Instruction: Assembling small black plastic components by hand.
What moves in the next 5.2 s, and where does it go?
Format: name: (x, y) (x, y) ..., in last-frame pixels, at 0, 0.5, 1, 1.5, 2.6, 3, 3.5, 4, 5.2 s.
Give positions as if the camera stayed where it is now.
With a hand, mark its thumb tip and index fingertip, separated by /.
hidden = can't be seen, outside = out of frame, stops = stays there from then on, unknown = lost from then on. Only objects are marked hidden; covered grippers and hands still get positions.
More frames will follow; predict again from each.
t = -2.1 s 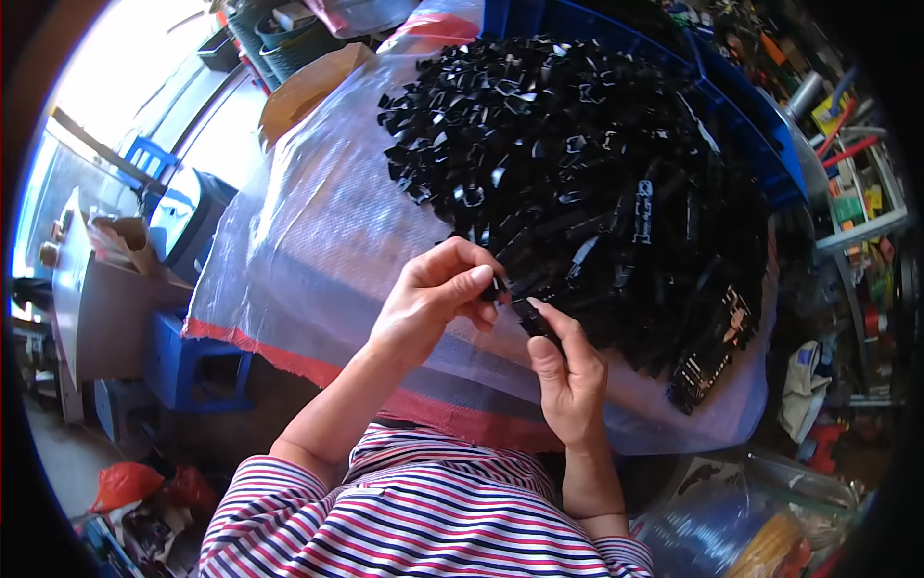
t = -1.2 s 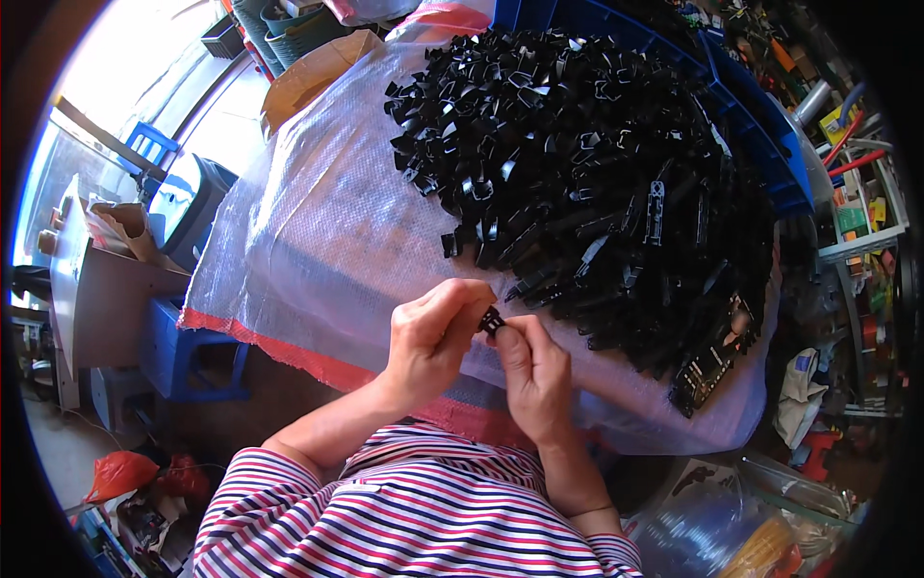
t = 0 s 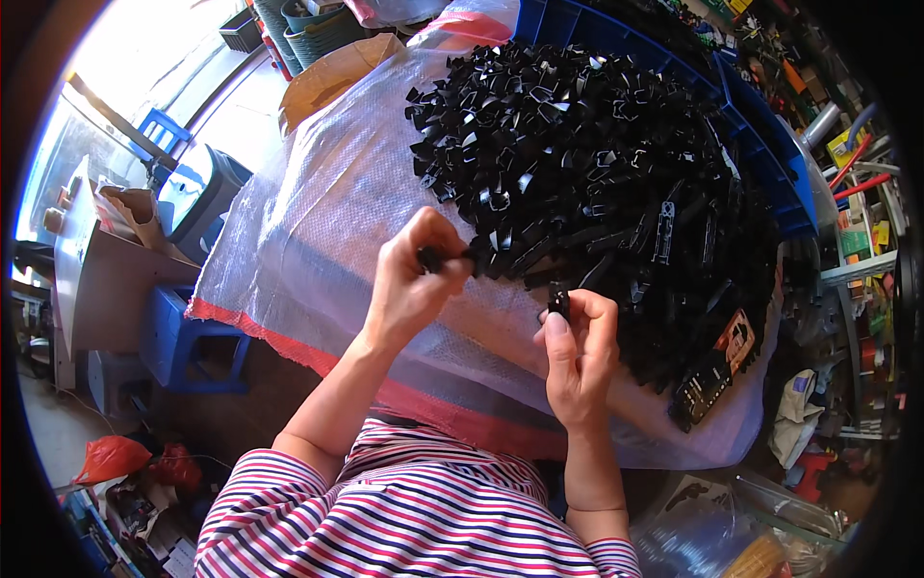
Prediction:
bunch of black plastic clips: (429, 259) (458, 280) (458, 277) (472, 295) (389, 242) (456, 273) (422, 260) (469, 286) (464, 273)
long black plastic clip: (559, 303) (540, 326) (556, 334) (544, 330) hidden hidden hidden hidden hidden
long black plastic clip: hidden hidden hidden hidden hidden (536, 314) (506, 332) (552, 336) hidden
left hand: (457, 263)/(456, 251) (513, 300)/(514, 289) (513, 278)/(521, 275) (524, 302)/(527, 294) (416, 255)/(420, 238) (467, 266)/(464, 247) (471, 260)/(467, 254) (517, 285)/(514, 285) (470, 263)/(473, 240)
right hand: (552, 319)/(562, 298) (509, 334)/(531, 307) (555, 342)/(556, 317) (556, 344)/(550, 329) (547, 292)/(540, 272) (526, 322)/(538, 303) (503, 349)/(516, 324) (558, 347)/(559, 327) (552, 289)/(556, 257)

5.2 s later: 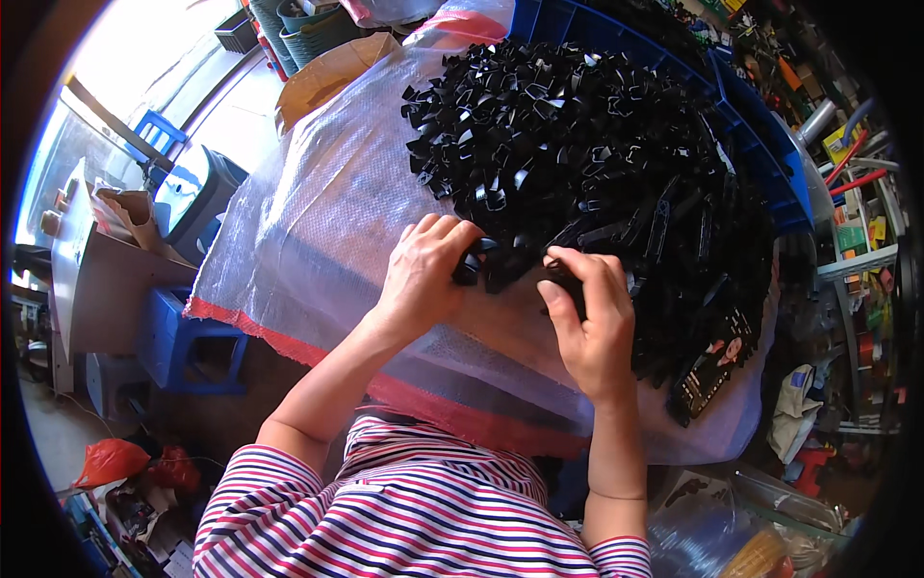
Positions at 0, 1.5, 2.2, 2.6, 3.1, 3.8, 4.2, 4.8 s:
bunch of black plastic clips: (466, 269) (473, 270) (450, 291) (446, 281) (498, 306) hidden hidden hidden
long black plastic clip: (563, 275) (561, 327) (514, 318) (525, 318) hidden hidden hidden hidden
left hand: (473, 259)/(476, 236) (515, 279)/(512, 272) (495, 295)/(485, 290) (496, 294)/(485, 276) (522, 305)/(544, 284) (474, 256)/(485, 228) (493, 298)/(508, 272) (467, 253)/(477, 224)
right hand: (555, 284)/(558, 252) (564, 332)/(563, 317) (520, 324)/(528, 324) (511, 317)/(520, 310) (488, 350)/(537, 283) (840, 136)/(830, 142) (544, 292)/(536, 265) (537, 293)/(527, 271)

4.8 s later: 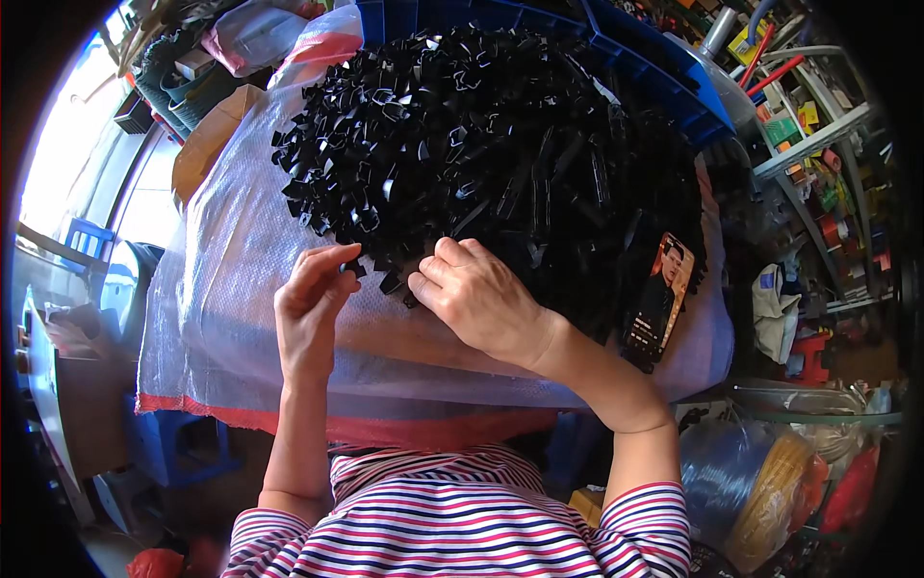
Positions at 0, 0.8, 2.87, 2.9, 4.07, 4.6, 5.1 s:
bunch of black plastic clips: hidden (419, 281) (309, 289) (305, 282) (368, 297) (373, 305) (354, 346)
long black plastic clip: hidden hidden (405, 286) (413, 283) (429, 318) (453, 326) (413, 335)
left hand: (354, 281)/(353, 250) (327, 262)/(353, 269) (309, 280)/(328, 284) (312, 279)/(323, 280) (398, 302)/(407, 291) (416, 301)/(421, 296) (383, 320)/(381, 314)
right hand: (437, 295)/(420, 277) (439, 278)/(433, 264) (410, 310)/(412, 288) (424, 300)/(425, 279) (429, 338)/(439, 304) (462, 334)/(464, 320) (407, 335)/(417, 334)

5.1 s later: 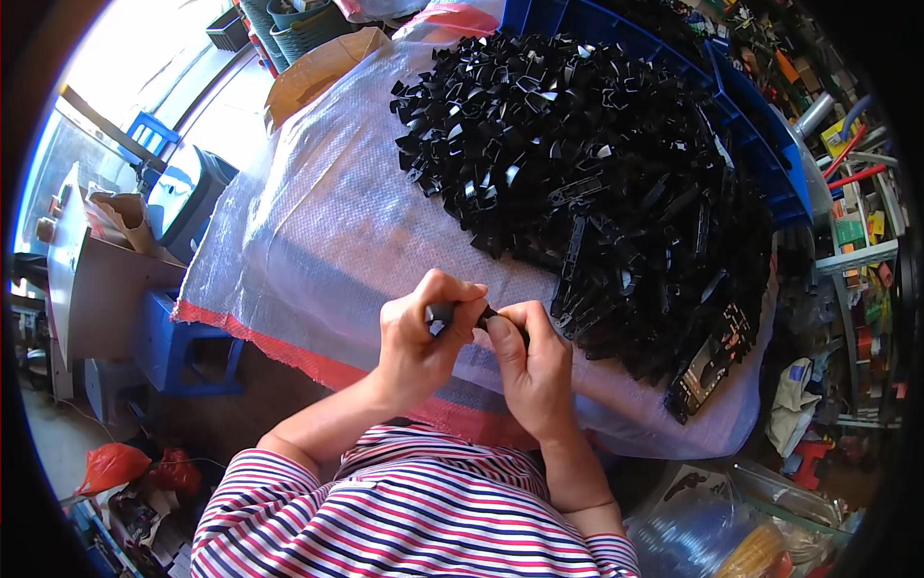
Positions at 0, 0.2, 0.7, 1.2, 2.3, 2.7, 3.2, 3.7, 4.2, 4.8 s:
bunch of black plastic clips: (439, 315) (438, 286) (453, 287) (384, 265) (456, 269) (407, 248) (408, 252) (457, 290) (458, 291) (444, 270)
long black plastic clip: (500, 322) (517, 312) (515, 319) hidden hidden hidden hidden hidden hidden hidden
long black plastic clip: hidden hidden hidden hidden (537, 264) (500, 302) (518, 307) (539, 307) (539, 319) (538, 319)
small black plastic cap: hidden hidden hidden hidden hidden hidden (455, 256) hidden hidden (498, 289)
left hand: (477, 299)/(475, 292) (483, 293)/(487, 281) (479, 288)/(501, 272) (438, 273)/(454, 257) (445, 275)/(462, 243) (447, 250)/(449, 227) (447, 263)/(452, 243) (500, 303)/(505, 291) (499, 301)/(510, 286) (492, 270)/(493, 267)
right hand: (495, 320)/(500, 322) (501, 316)/(516, 308) (508, 331)/(526, 311) (530, 324)/(556, 315) (528, 268)/(546, 254) (511, 314)/(512, 292) (512, 314)/(519, 291) (515, 308)/(525, 292) (514, 320)/(533, 303) (539, 327)/(541, 309)

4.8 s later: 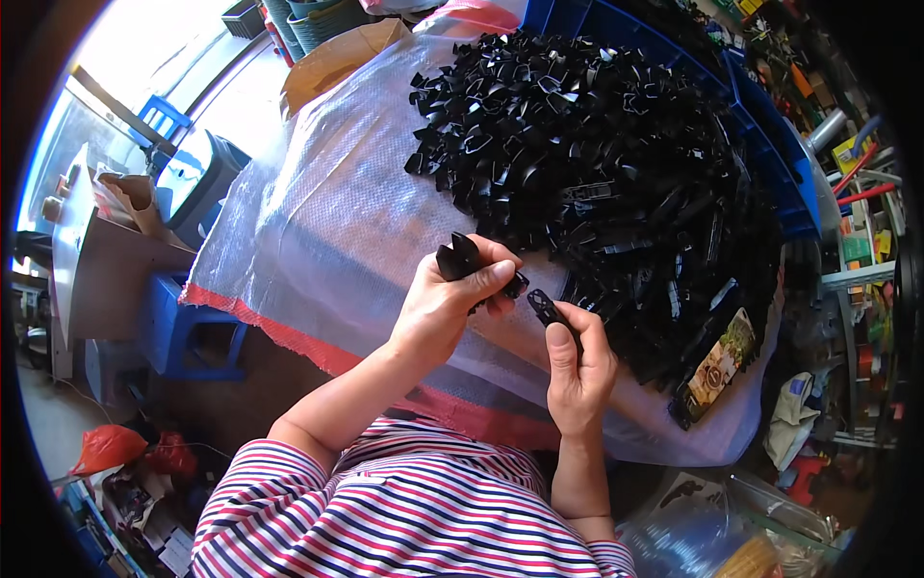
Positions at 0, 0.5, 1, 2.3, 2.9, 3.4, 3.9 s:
bunch of black plastic clips: (461, 263) (477, 296) (383, 244) (457, 254) (481, 271) (466, 264) (469, 270)
long black plastic clip: (552, 316) (540, 318) (412, 234) hidden hidden hidden hidden
long black plastic clip: hidden hidden hidden (563, 295) (552, 313) (547, 320) (535, 307)
left hand: (509, 265)/(510, 263) (517, 286)/(514, 279) (389, 223)/(415, 214) (493, 274)/(496, 255) (511, 303)/(516, 273) (505, 289)/(503, 276) (495, 293)/(499, 273)
right hand: (553, 325)/(555, 307) (540, 321)/(541, 316) (435, 368)/(457, 332) (580, 269)/(592, 259) (525, 310)/(534, 283) (516, 313)/(529, 300) (509, 302)/(531, 286)

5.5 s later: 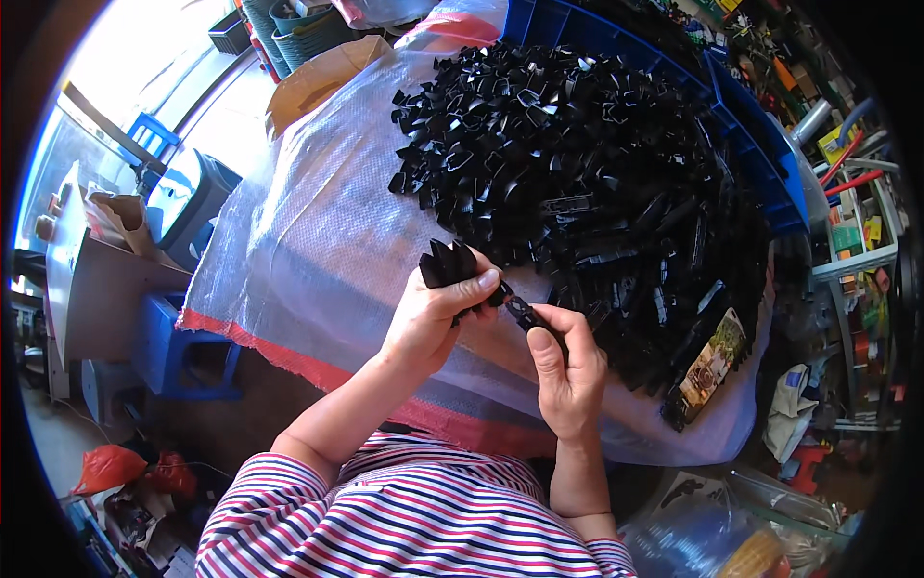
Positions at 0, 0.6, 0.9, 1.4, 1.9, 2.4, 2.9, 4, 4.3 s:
bunch of black plastic clips: (452, 270) (447, 310) (499, 312) (553, 338) (790, 153) hidden hidden hidden hidden
long black plastic clip: hidden hidden hidden hidden hidden hidden hidden (491, 343) (523, 401)
left hand: (495, 274)/(492, 277) (499, 301)/(489, 291) (510, 307)/(527, 289) (581, 366)/(582, 320) (559, 306)/(559, 255) (524, 312)/(537, 297) (469, 271)/(486, 254) (432, 222)/(444, 209) (443, 234)/(459, 223)
right hand: (534, 330)/(536, 311) (508, 326)/(514, 326) (491, 352)/(533, 293) (520, 377)/(592, 305) (808, 144)/(777, 131) (601, 297)/(608, 260) (541, 290)/(544, 267) (504, 358)/(504, 333) (521, 410)/(525, 389)

